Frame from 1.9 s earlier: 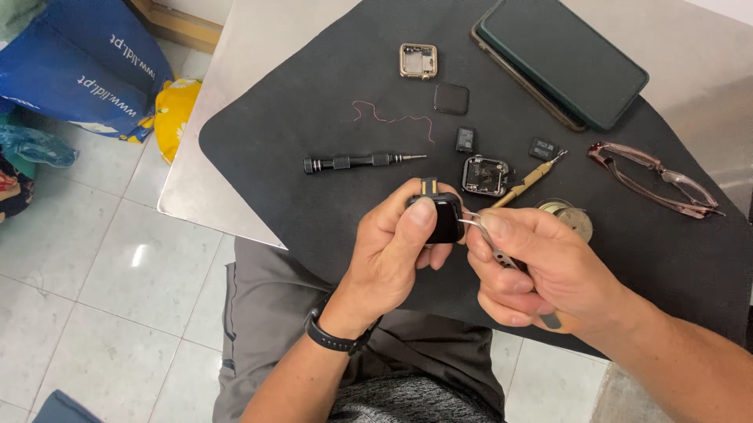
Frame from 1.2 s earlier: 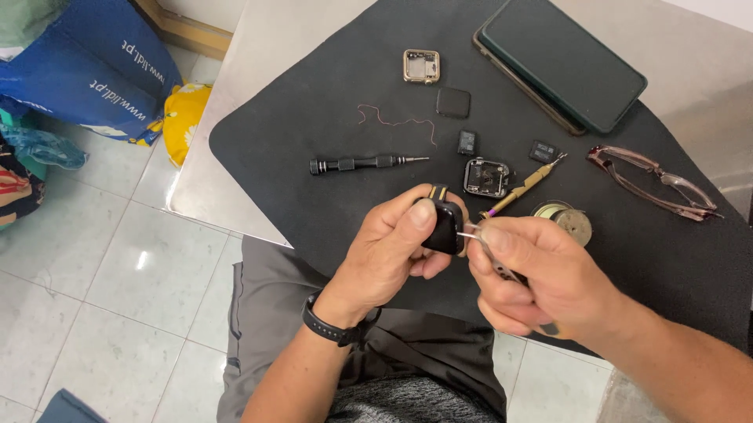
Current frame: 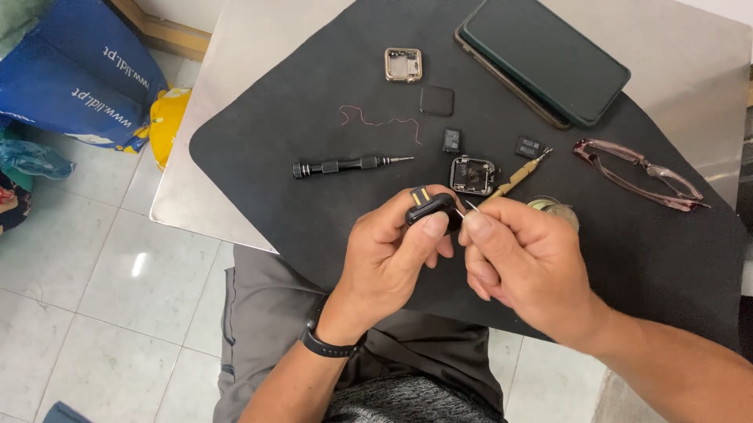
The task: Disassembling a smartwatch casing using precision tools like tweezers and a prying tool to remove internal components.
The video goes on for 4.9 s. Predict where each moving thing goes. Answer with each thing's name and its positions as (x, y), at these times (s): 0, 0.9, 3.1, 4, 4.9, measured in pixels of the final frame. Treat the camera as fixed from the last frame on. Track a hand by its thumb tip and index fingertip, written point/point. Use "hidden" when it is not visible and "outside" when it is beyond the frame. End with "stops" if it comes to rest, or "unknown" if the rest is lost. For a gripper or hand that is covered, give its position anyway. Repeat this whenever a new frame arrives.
black smartwatch with screen and flex tabs: (432, 209) (416, 213) (380, 191) (415, 210) (393, 212)
metal tweezers: (473, 216) (488, 215) hidden (476, 238) (474, 254)
left hand: (440, 215)/(455, 211) (434, 225)/(442, 223) (371, 208)/(368, 159) (403, 237)/(392, 190) (384, 228)/(373, 189)
right hand: (475, 221)/(467, 250) (483, 219)/(462, 229) unknown

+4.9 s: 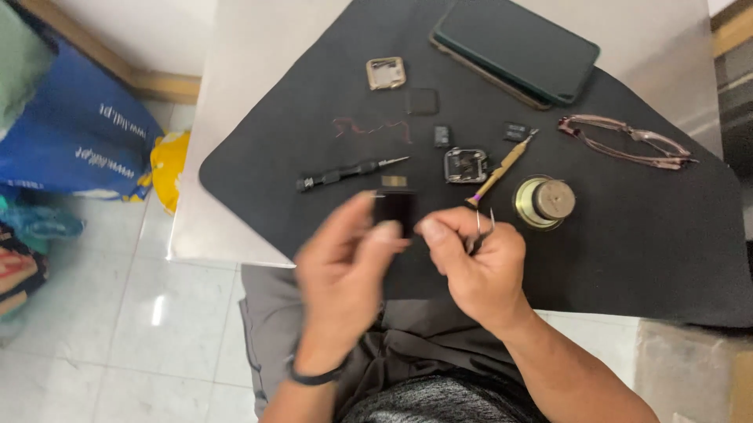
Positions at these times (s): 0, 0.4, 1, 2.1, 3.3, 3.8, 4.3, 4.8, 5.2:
black smartwatch with screen and flex tabs: (394, 210) (304, 93) (302, 120) stops
metal tweezers: (478, 237) (418, 255) (544, 163) (466, 94) stops
gold precision screwdriver: (502, 168) (502, 168) (502, 168) (498, 163) (474, 192) (547, 225) (710, 279) (673, 317) (679, 233)
black precision screwdriver: (348, 173) (348, 173) (348, 173) (348, 173) (348, 173) (348, 173) (362, 214) (637, 281) (642, 217)
left hand: (387, 227)/(372, 192) (306, 107)/(313, 96) (326, 185)/(328, 171) (341, 189)/(345, 188) (460, 228)/(468, 205) (524, 263)/(535, 258) (377, 227)/(380, 204) (646, 277)/(639, 265) (470, 206)/(482, 144)
right hand: (430, 223)/(422, 238) (394, 252)/(394, 259) (548, 193)/(532, 166) (496, 199)/(500, 212) (568, 254)/(555, 235) (522, 237)/(511, 224) (722, 248)/(678, 246) (615, 303)/(629, 286) (662, 218)/(659, 213)

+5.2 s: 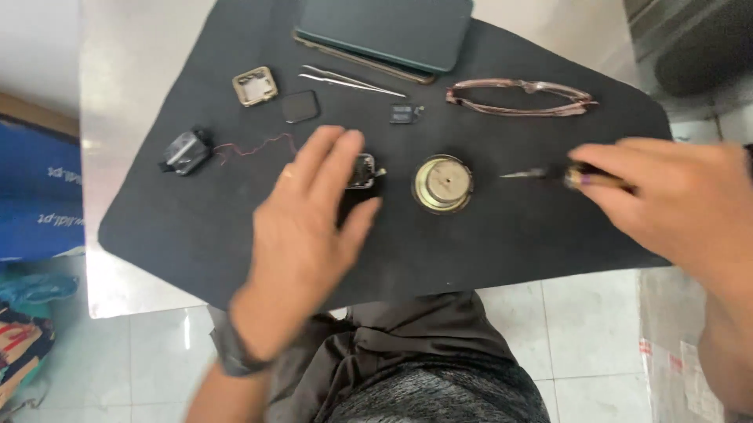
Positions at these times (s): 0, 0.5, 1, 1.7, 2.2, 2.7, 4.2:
gold precision screwdriver: (600, 181) (601, 172) (539, 177) (527, 193) (529, 191) (536, 193) (548, 174)
black precision screwdriver: (559, 173) (521, 164) (521, 164) (521, 164) (521, 164) (521, 164) (527, 158)
open smartwatch casing with dark internals: (361, 172) (356, 181) (320, 233) stops
round brass-colored metal holder: (444, 183) (444, 183) (444, 183) (444, 183) (444, 183) (454, 177) (436, 167)
left hand: (372, 203)/(359, 140) (354, 197)/(360, 145) (331, 246)/(306, 201) (327, 251)/(300, 212) (331, 249)/(296, 211) (470, 207)/(423, 155) (375, 245)/(349, 221)
right hand: (582, 168)/(578, 163) (572, 170)/(568, 138) (527, 160)/(513, 163) (506, 161)/(505, 159) (512, 160)/(509, 160) (519, 159)/(517, 157) (522, 155)/(525, 145)

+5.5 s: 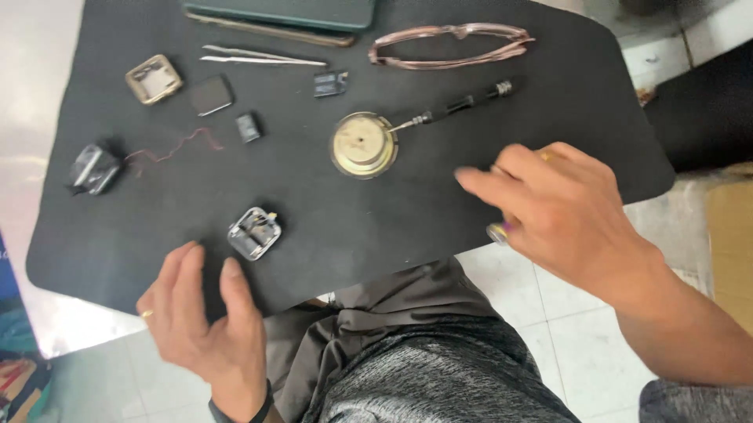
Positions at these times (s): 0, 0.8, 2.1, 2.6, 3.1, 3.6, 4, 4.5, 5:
gold precision screwdriver: (504, 230) (466, 198) (242, 205) (226, 211) (232, 214) (235, 212) (236, 211) (218, 178) (211, 184)
left hand: (221, 259)/(200, 255) (254, 260)/(206, 230) (257, 245)/(215, 218) (253, 243)/(214, 216) (256, 244)/(219, 218) (256, 245)/(222, 219) (255, 246)/(220, 218) (240, 250)/(220, 221) (242, 246)/(222, 218)
right hand: (521, 198)/(471, 183) (420, 209)/(402, 167) (222, 191)/(282, 201) (225, 194)/(290, 193) (220, 202)/(280, 201) (225, 202)/(276, 198) (229, 185)/(267, 203) (198, 172)/(190, 172) (197, 168)/(156, 177)

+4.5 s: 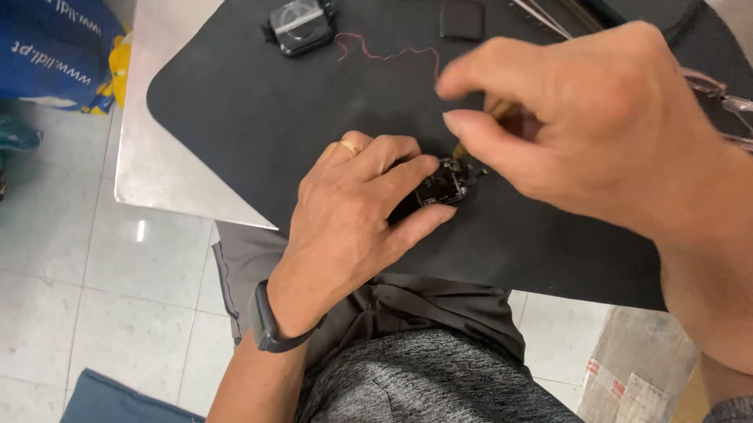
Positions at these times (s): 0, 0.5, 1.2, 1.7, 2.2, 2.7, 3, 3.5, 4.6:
gold precision screwdriver: (485, 123) (482, 127) (485, 120) (483, 127) (480, 134) (485, 123) (486, 124) (474, 142) hidden
right hand: (458, 104)/(464, 101) (469, 101)/(435, 89) (457, 99)/(429, 85) (457, 108)/(424, 101) (466, 111)/(420, 98) (463, 105)/(432, 89) (460, 105)/(439, 87) (470, 124)/(423, 113) (487, 127)/(433, 110)

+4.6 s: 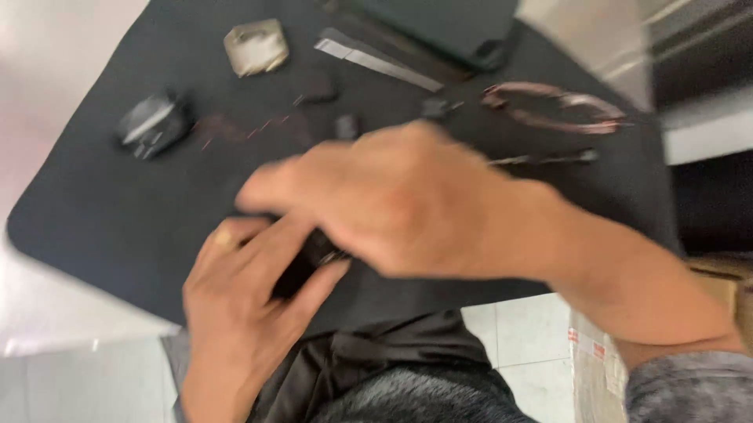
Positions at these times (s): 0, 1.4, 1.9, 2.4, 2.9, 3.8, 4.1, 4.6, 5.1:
gold precision screwdriver: hidden (344, 189) (345, 191) (340, 198) (339, 202) (327, 195) (338, 198) stops
right hand: (325, 194)/(258, 198) (332, 189)/(296, 176) (326, 184)/(296, 176) (323, 187)/(288, 186) (335, 199)/(285, 187) (317, 194)/(283, 184) (324, 194)/(286, 184) (331, 188)/(290, 182) (334, 195)/(295, 184)

